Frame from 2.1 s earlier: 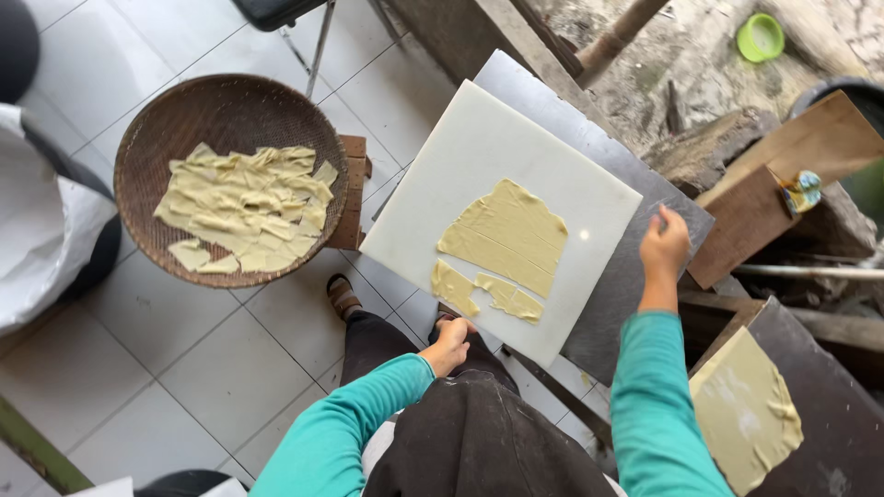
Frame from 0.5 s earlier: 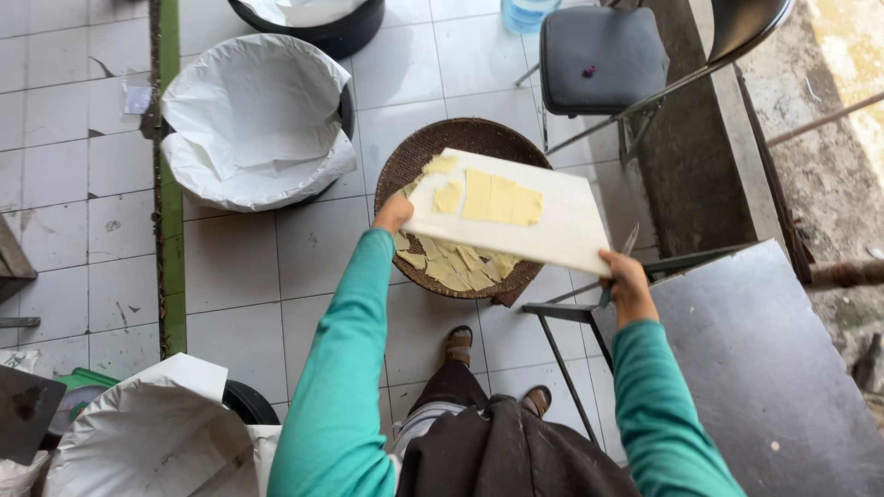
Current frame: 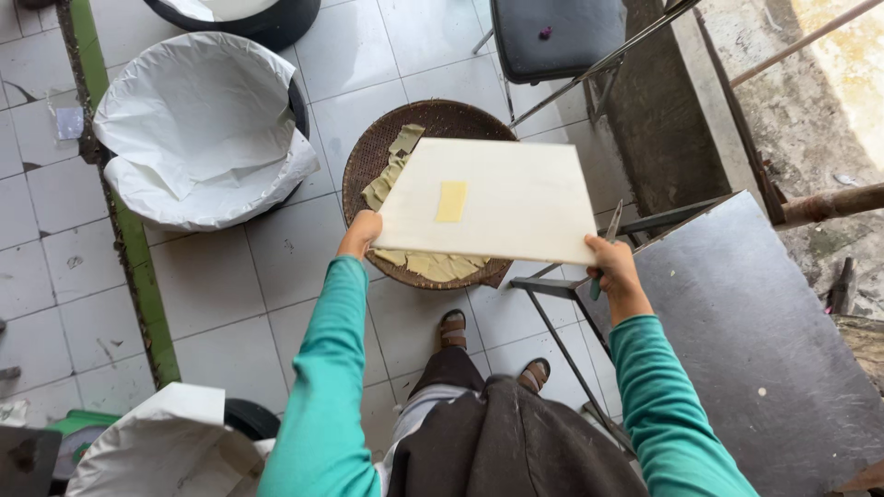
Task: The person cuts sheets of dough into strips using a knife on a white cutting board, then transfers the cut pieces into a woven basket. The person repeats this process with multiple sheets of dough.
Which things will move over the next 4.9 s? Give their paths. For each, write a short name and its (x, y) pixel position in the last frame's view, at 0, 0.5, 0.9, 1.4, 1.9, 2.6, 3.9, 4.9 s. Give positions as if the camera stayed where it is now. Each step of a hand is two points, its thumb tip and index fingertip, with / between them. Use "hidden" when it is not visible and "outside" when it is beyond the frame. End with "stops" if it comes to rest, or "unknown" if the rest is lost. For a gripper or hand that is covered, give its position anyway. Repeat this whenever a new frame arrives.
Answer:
white cutting board: (488, 197) (648, 304) (824, 404) (824, 429) stops
knife with teal handle: (605, 248) (721, 429) outside (753, 489) (705, 402) (751, 440) outside outside
small rectangular dough strip: (452, 202) (577, 281) (702, 369) (669, 359) (565, 175) (483, 157) stops
square dough sheet: outside outside outside outside outside outside outside (784, 445)
left hand: (379, 215)/(381, 224) (498, 273)/(494, 267) (638, 366)/(643, 330) (711, 341)/(719, 342) (571, 197)/(561, 174) (541, 203)/(524, 196) (686, 376)/(661, 329) (670, 374)/(651, 344)
right hand: (593, 229)/(593, 241) (700, 413)/(692, 417) outside (741, 472)/(741, 478) (694, 401)/(700, 406) (735, 428)/(757, 438) outside (729, 451)/(751, 467)

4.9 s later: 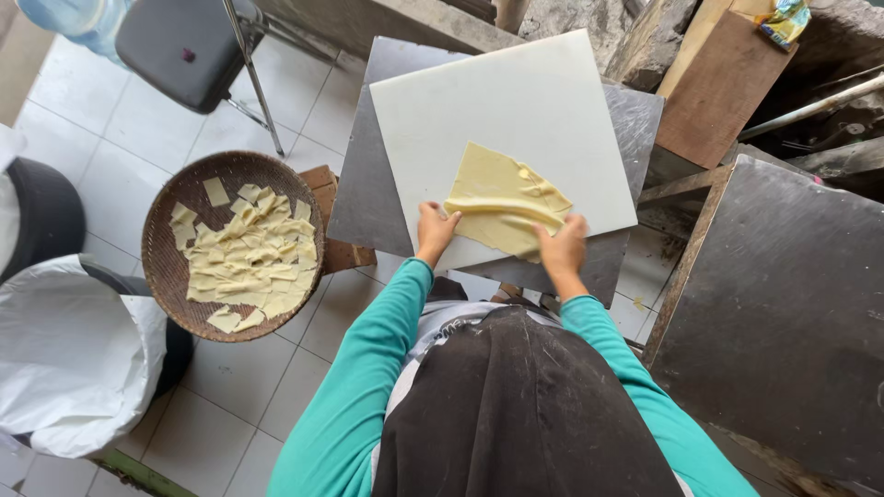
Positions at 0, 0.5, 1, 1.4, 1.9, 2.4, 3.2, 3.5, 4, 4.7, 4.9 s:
knife with teal handle: (628, 195) (592, 154) (599, 199) (624, 267) (504, 169) hidden hidden hidden (486, 144) (530, 119) (544, 151)
square dough sheet: (506, 202) (512, 172) (502, 180) (497, 208) (497, 204) (502, 193) stops
left hand: (460, 214)/(435, 206) (453, 133)/(454, 134) (465, 217)/(462, 217) (456, 251)/(449, 247) (453, 171)/(450, 159) (456, 225)/(451, 166) (449, 230)/(453, 169) (451, 234)/(452, 166) (475, 179)/(468, 150) (510, 158)/(509, 122) (507, 140)/(499, 102)
right hand: (532, 229)/(561, 222) (570, 148)/(583, 145) (578, 202)/(595, 199) (604, 265)/(628, 254) (505, 175)/(502, 162) (485, 185)/(453, 180) (477, 213)/(447, 204) (604, 241)/(572, 224) (485, 155)/(493, 131) (531, 130)/(535, 113) (538, 158)/(556, 136)

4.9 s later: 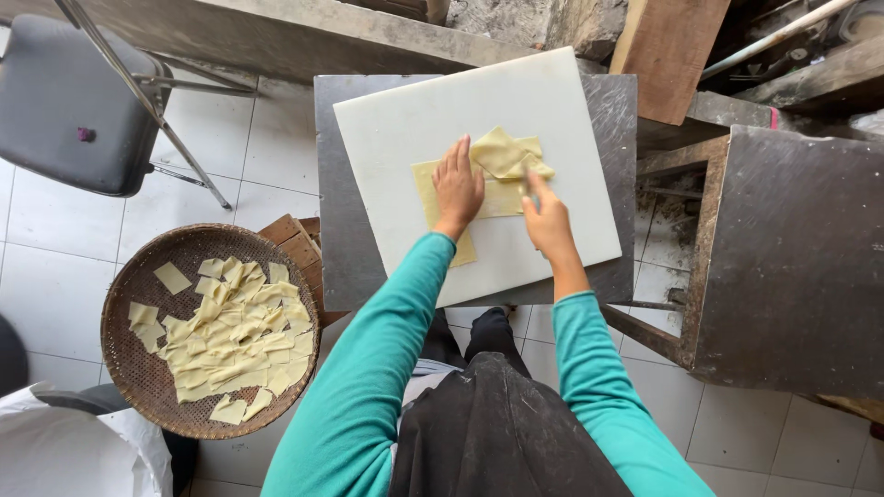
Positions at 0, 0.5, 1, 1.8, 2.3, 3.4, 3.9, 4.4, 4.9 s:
white cutting board: (478, 178) (478, 178) (478, 178) (478, 178) (478, 178) (478, 178) (485, 187) (446, 275) (265, 371)
knife with teal handle: (529, 182) (545, 153) (562, 149) (608, 205) (572, 236) (599, 280) (587, 303) (575, 328) (244, 426)
square dough sheet: (482, 186) (472, 187) (471, 181) (480, 194) (487, 201) (488, 214) (487, 215) (430, 298) (249, 391)
left hand: (481, 172)/(465, 136) (482, 137)/(484, 111) (480, 136)/(483, 129) (517, 186)/(528, 182) (475, 257)/(486, 252) (457, 208)/(436, 182) (404, 276)/(382, 283) (328, 393)/(336, 396) outside
right hand: (525, 192)/(537, 165) (522, 171)/(532, 163) (537, 166)/(546, 165) (564, 197)/(572, 192) (563, 231)/(560, 220) (564, 273)/(587, 257) (585, 218)/(607, 215) (562, 262)/(562, 260) (306, 305)/(322, 303)

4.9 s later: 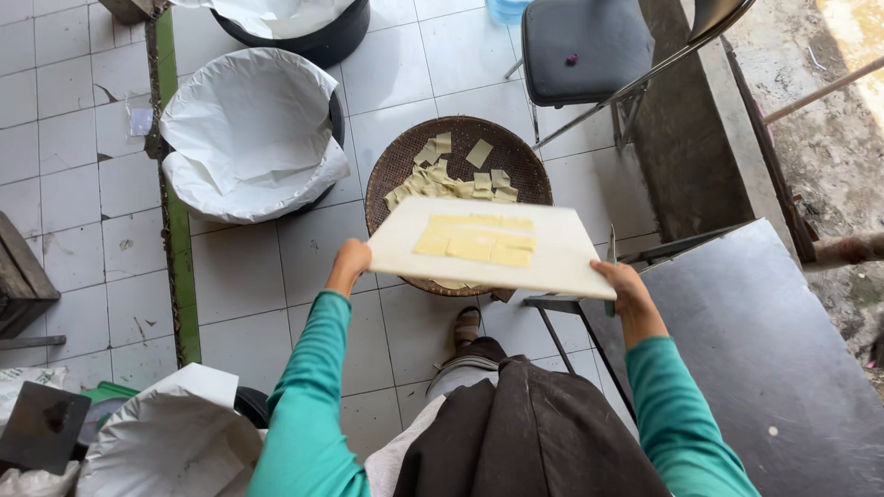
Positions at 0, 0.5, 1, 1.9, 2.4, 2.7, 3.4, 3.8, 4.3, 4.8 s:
white cutting board: (488, 243) (489, 226) (645, 327) (662, 255) stops
knife with teal handle: (612, 268) (598, 238) (756, 492) outside outside outside outside stops
square dough sheet: (477, 239) (462, 152) hidden hidden hidden hidden hidden hidden hidden hidden
left hand: (365, 243)/(361, 251) (368, 227)/(367, 240) (526, 259)/(519, 267) (701, 445)/(716, 432) outside outside outside outside outside outside
right hand: (591, 255)/(587, 266) (588, 256)/(583, 265) (695, 459)/(687, 471) outside outside outside outside outside outside outside

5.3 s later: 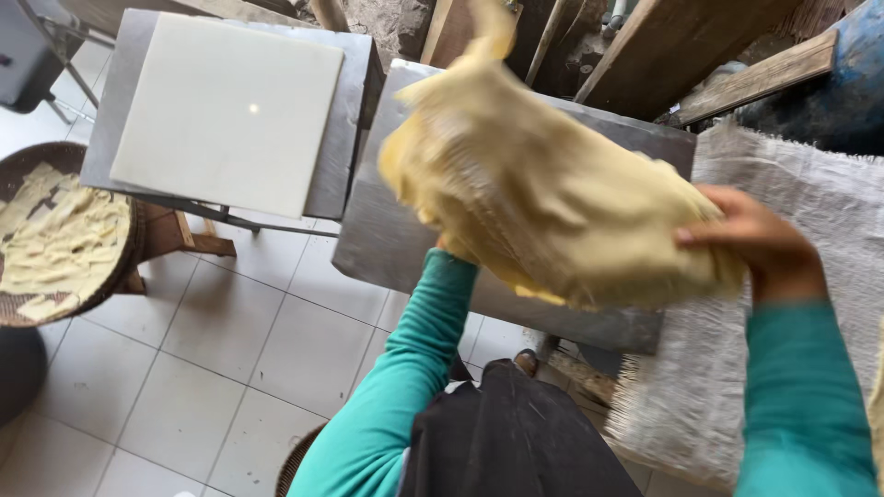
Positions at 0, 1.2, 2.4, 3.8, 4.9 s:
knife with teal handle: hidden (429, 224) (688, 278) (688, 278) (796, 327)
stack of dough sheets: (546, 186) (469, 174) (459, 170) (441, 143) (423, 243)
left hand: (477, 160)/(493, 146) (389, 150)/(404, 138) (404, 147)/(418, 136) (341, 149)/(349, 143) (552, 202)/(547, 198)
right hand: (679, 237)/(660, 208) (465, 256)/(454, 243) (445, 188)/(442, 178) (564, 133)/(549, 98) (756, 315)/(786, 330)

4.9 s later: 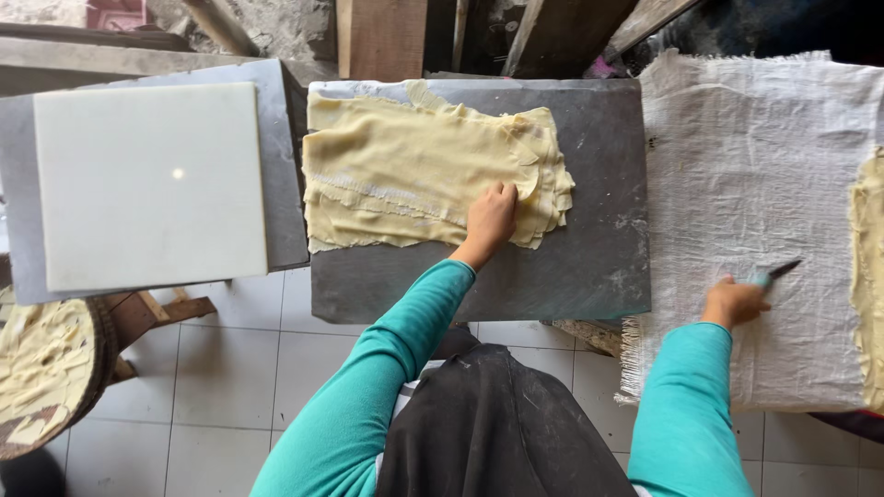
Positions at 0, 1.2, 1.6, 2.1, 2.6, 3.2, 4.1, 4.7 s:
knife with teal handle: (767, 277) (100, 346) (169, 255) (222, 278) (56, 242) (147, 368) (125, 294) (233, 322)
long dough sheet: (442, 155) outside outside (138, 262) (113, 257) (136, 253) (77, 277) (180, 308)
notched half sheet of dough: hidden hidden hidden hidden hidden (117, 254) (111, 216) (111, 216)
left hand: (518, 199)/(512, 195) outside outside (43, 295)/(40, 289) (32, 267)/(10, 241) (148, 202)/(142, 196) (66, 257)/(39, 236) (127, 286)/(116, 275)
right hand: (729, 273)/(758, 282) (167, 279)/(165, 282) (218, 227)/(217, 212) (244, 269)/(263, 264) (132, 235)/(138, 217) (142, 376)/(163, 363) (154, 304)/(171, 296) (237, 330)/(254, 333)

